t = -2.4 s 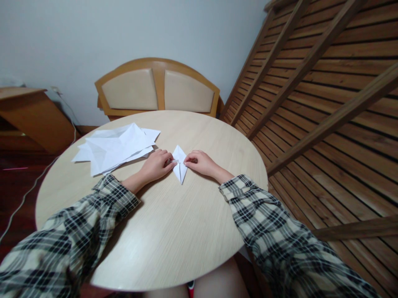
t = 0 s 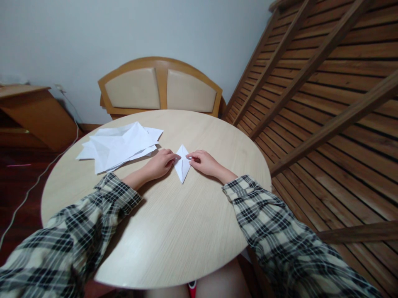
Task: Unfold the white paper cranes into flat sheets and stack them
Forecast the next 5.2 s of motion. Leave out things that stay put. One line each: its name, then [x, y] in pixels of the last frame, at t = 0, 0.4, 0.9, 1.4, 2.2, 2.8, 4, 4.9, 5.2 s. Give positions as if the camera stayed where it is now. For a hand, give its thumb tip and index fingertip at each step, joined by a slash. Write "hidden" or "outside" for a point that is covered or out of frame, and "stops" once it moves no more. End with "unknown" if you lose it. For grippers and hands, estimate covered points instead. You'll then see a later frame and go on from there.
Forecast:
left hand: [173, 160]/[180, 159] [177, 161]/[180, 161] [178, 161]/[179, 162] [177, 158]/[176, 161] [172, 167]/[184, 164] [174, 166]/[184, 162] [174, 166]/[184, 162] [175, 165]/[183, 159] [182, 169]/[184, 158]
right hand: [190, 162]/[185, 160] [187, 155]/[188, 165] [188, 158]/[190, 165] [190, 164]/[189, 164] [189, 163]/[189, 164] [190, 176]/[185, 168] [192, 174]/[185, 167] [195, 168]/[187, 166] [196, 166]/[187, 164]

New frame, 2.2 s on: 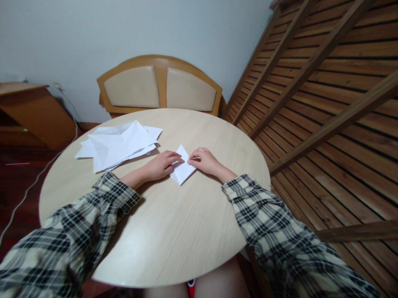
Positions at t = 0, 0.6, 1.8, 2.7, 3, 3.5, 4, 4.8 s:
left hand: [171, 166]/[183, 163] [174, 165]/[183, 161] [173, 165]/[183, 161] [174, 164]/[183, 157] [182, 168]/[183, 156] [178, 166]/[184, 155] [175, 157]/[178, 160] [175, 154]/[173, 161]
right hand: [188, 162]/[188, 163] [190, 175]/[185, 167] [192, 173]/[185, 166] [194, 167]/[186, 165] [195, 165]/[186, 163] [191, 158]/[188, 163] [190, 155]/[195, 163] [188, 155]/[193, 164]

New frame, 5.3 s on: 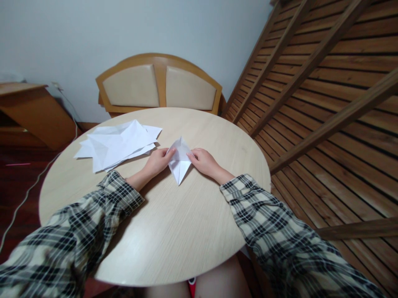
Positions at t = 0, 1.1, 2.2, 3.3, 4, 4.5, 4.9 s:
folded white paper crane: [180, 161] [190, 161] [190, 160] [187, 162] [184, 163] [182, 170] [181, 170]
left hand: [176, 149]/[171, 160] [178, 162]/[183, 160] [182, 159]/[181, 162] [181, 158]/[178, 160] [181, 158]/[175, 162] [179, 154]/[180, 156] [177, 152]/[177, 153]

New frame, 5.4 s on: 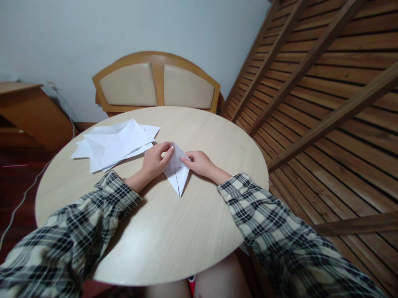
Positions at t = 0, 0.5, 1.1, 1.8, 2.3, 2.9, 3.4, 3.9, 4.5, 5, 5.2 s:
folded white paper crane: [177, 169] [177, 169] [176, 170] [175, 169] [175, 169] [181, 167] [184, 162] [183, 162] [181, 162] stops
left hand: [172, 148]/[173, 150] [174, 148]/[173, 156] [175, 150]/[176, 146] [168, 145]/[172, 148] [171, 146]/[171, 150] [175, 151]/[169, 158] [180, 160]/[171, 161] [178, 160]/[171, 160] [177, 157]/[169, 160] stops
right hand: [180, 158]/[187, 166] [181, 159]/[187, 166] [180, 159]/[185, 167] [180, 159]/[186, 166] [180, 160]/[185, 167] [183, 157]/[188, 164] [187, 153]/[192, 159] [190, 154]/[187, 157] [189, 158]/[183, 157] [186, 157]/[183, 159] [186, 156]/[183, 158]

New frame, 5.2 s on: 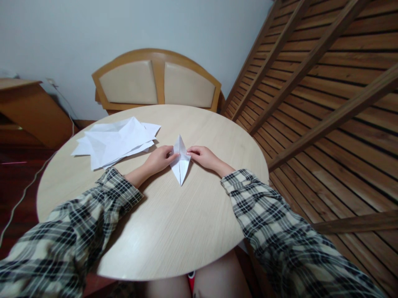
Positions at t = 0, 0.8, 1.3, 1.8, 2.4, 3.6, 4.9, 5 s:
folded white paper crane: [180, 161] [181, 161] [181, 161] [181, 161] [180, 160] [178, 163] [177, 170] [177, 170]
left hand: [178, 154]/[172, 159] [179, 153]/[172, 158] [180, 159]/[173, 157] [179, 160]/[172, 158] [180, 160]/[172, 158] [179, 152]/[171, 157] [169, 141]/[171, 147] [169, 140]/[171, 146]
right hand: [187, 154]/[184, 156] [185, 157]/[186, 157] [184, 159]/[186, 159] [188, 159]/[183, 157] [193, 161]/[185, 158] [183, 155]/[184, 160] [179, 163]/[181, 165] [180, 162]/[182, 165]

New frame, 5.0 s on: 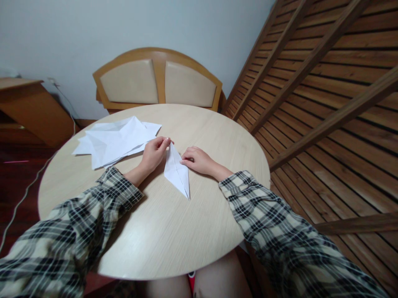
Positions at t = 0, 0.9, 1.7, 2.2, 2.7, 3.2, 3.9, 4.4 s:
folded white paper crane: [177, 170] [184, 156] [183, 159] [184, 160] [184, 161] [183, 160] [178, 159] [183, 155]
left hand: [169, 140]/[171, 145] [176, 153]/[177, 151] [176, 155]/[179, 146] [177, 155]/[183, 151] [179, 156]/[184, 152] [178, 155]/[184, 152] [176, 150]/[177, 152] [182, 159]/[180, 158]
right hand: [180, 162]/[182, 165] [190, 150]/[192, 154] [189, 155]/[191, 152] [190, 154]/[187, 153] [194, 151]/[187, 152] [192, 156]/[188, 154] [187, 159]/[187, 159] [189, 155]/[190, 158]

